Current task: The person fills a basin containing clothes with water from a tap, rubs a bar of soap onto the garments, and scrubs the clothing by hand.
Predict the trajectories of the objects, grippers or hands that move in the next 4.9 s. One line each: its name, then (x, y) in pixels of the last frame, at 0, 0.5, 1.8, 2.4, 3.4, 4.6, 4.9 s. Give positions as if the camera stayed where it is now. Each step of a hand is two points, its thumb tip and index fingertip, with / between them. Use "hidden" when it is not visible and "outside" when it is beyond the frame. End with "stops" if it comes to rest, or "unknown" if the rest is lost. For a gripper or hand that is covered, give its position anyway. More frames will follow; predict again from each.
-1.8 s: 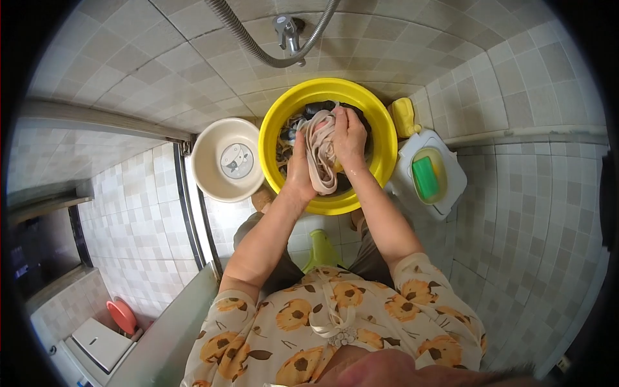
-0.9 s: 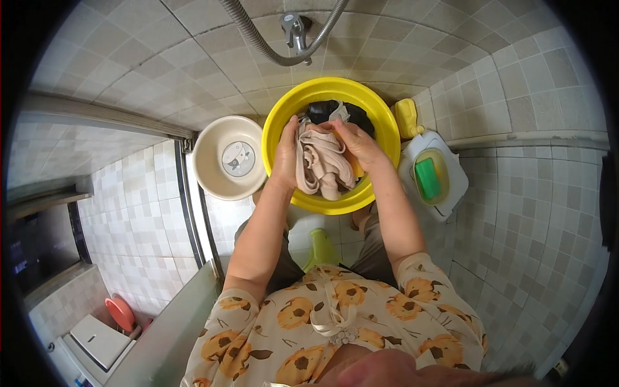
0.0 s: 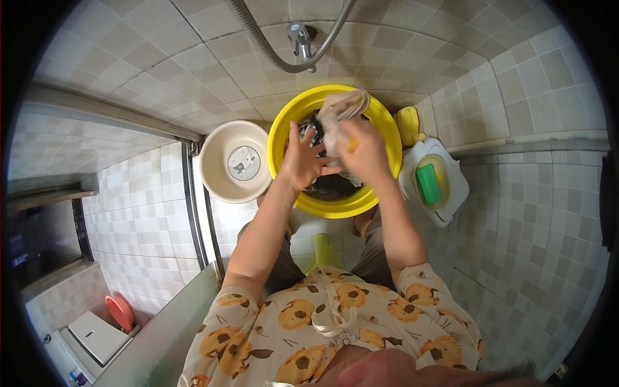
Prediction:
beige garment: (340, 114) (319, 129) (329, 167) (323, 169) (317, 135) (313, 154) (324, 143)
yellow soap bar: (352, 145) (281, 173) (301, 152) (351, 168) (293, 172) (355, 151) (365, 147)
left hand: (291, 122)/(323, 127) (285, 133)/(311, 117) (305, 142)/(321, 139) (309, 135)/(326, 137) (300, 127)/(320, 119) (333, 147)/(331, 126) (312, 133)/(321, 128)
right hand: (338, 144)/(340, 127) (272, 169)/(272, 142) (293, 161)/(293, 133) (325, 128)/(315, 126) (297, 173)/(283, 151) (328, 121)/(334, 112) (362, 106)/(361, 105)

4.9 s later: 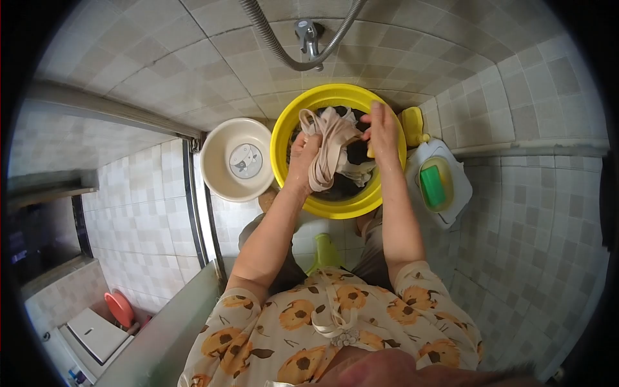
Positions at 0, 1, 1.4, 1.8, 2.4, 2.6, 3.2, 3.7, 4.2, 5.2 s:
beige garment: (330, 143) (336, 149) (308, 116) (306, 133) (319, 140) (317, 124) (318, 156) (327, 150) (321, 137) (327, 159)
yellow soap bar: (371, 148) (355, 139) (348, 135) (348, 157) (360, 126) (319, 159) (341, 160) (354, 161) (353, 150) (353, 159)
left hand: (318, 132)/(326, 127) (329, 136)/(333, 131) (309, 127)/(305, 115) (267, 123)/(296, 111) (302, 123)/(319, 121) (306, 126)/(317, 118) (322, 146)/(318, 141) (310, 125)/(328, 125) (293, 118)/(314, 115) (313, 135)/(326, 135)
right hand: (369, 106)/(367, 105) (358, 112)/(342, 117) (336, 127)/(339, 111) (343, 131)/(334, 121) (346, 124)/(351, 110) (305, 157)/(309, 131) (322, 132)/(326, 134) (352, 110)/(340, 115) (343, 130)/(336, 113) (333, 119)/(330, 131)

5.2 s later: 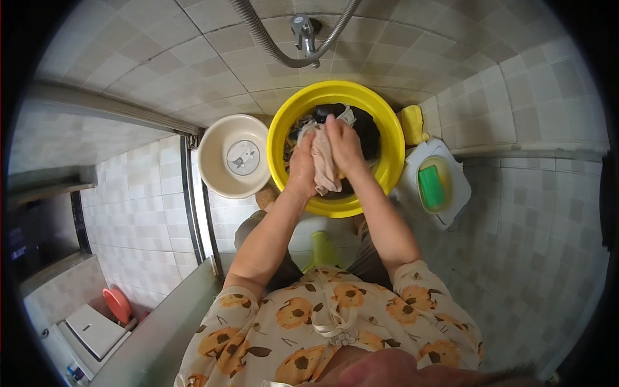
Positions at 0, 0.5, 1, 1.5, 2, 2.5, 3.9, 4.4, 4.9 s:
beige garment: (323, 158) (323, 147) (316, 133) (324, 131) (320, 133) (326, 166) (326, 135) (324, 157) (325, 133)
yellow soap bar: (350, 158) (350, 162) (351, 153) (357, 154) (347, 145) (350, 167) (373, 123) (353, 171) (294, 159)
left hand: (310, 133)/(323, 133) (284, 120)/(319, 121) (267, 119)/(300, 116) (299, 122)/(317, 118) (320, 140)/(325, 128) (317, 137)/(333, 142) (321, 140)/(319, 124) (314, 138)/(330, 135) (285, 136)/(304, 127)
right hand: (329, 118)/(326, 130) (342, 114)/(334, 118) (340, 126)/(334, 116) (338, 125)/(335, 127) (339, 131)/(341, 117) (331, 118)/(325, 127) (356, 113)/(364, 100) (329, 123)/(326, 124) (296, 155)/(293, 130)

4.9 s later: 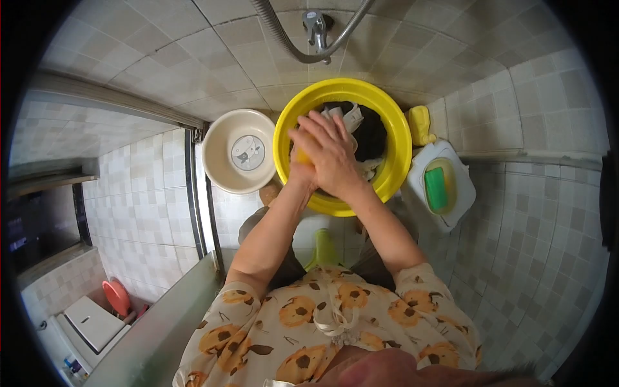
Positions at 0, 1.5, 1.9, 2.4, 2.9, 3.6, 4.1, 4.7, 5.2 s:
beige garment: (334, 131) (433, 184) (389, 167) (321, 140) (310, 143) (348, 139) (329, 134) (345, 149) (345, 147)
yellow soap bar: (302, 156) (442, 178) (444, 191) stops
left hand: (293, 132)/(313, 123) (425, 164)/(438, 168) (367, 140)/(403, 150) (319, 138)/(327, 129) (309, 129)/(318, 133) (323, 121)/(339, 119) (328, 134)/(335, 136) (336, 136)/(352, 135) (334, 129)/(351, 128)
right hand: (304, 152)/(302, 126) (442, 180)/(453, 168) (423, 150)/(412, 141) (294, 174)/(305, 170) (293, 169)/(304, 158) (378, 104)/(369, 104) (313, 150)/(325, 151) (356, 109)/(357, 116) (362, 105)/(358, 112)

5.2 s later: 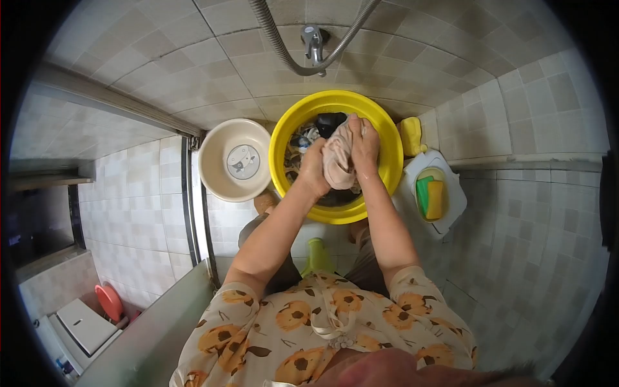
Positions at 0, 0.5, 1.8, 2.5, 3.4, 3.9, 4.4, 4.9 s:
beige garment: (339, 157) (314, 152) (344, 136) (293, 151) (342, 133) (325, 137) (335, 132) (329, 147)
left hand: (328, 139)/(345, 139) (320, 142)/(324, 130) (314, 119)/(338, 123) (280, 125)/(295, 134) (317, 118)/(332, 121) (307, 126)/(329, 125) (305, 115)/(329, 119) (322, 130)/(335, 132)
right hand: (355, 116)/(351, 123) (305, 171)/(312, 163) (358, 122)/(354, 104) (278, 177)/(286, 162) (337, 122)/(338, 119) (361, 113)/(360, 104) (363, 119)/(361, 108) (326, 130)/(334, 132)

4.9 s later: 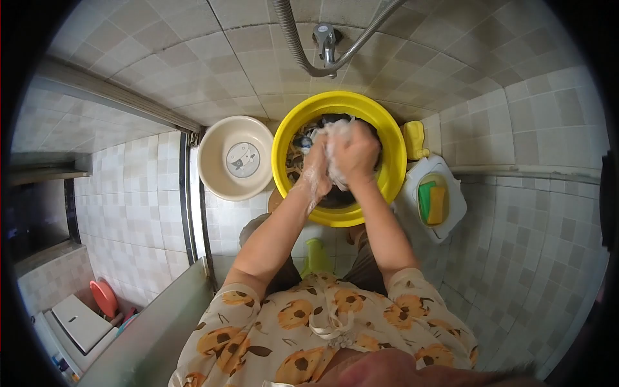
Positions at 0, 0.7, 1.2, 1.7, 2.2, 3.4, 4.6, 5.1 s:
beige garment: (336, 150) (312, 147) (351, 163) (319, 153) (311, 147) (344, 157) (342, 157) (333, 138)
left hand: (329, 133)/(342, 135) (305, 135)/(326, 131) (339, 137)/(352, 138) (328, 140)/(334, 134) (325, 138)/(325, 135) (332, 136)/(344, 133) (339, 137)/(351, 135) (320, 120)/(335, 120)
right hand: (334, 133)/(342, 136) (305, 159)/(318, 154) (352, 136)/(353, 128) (298, 190)/(304, 182) (300, 161)/(307, 143) (354, 125)/(361, 126) (350, 128)/(356, 126) (355, 121)/(342, 114)

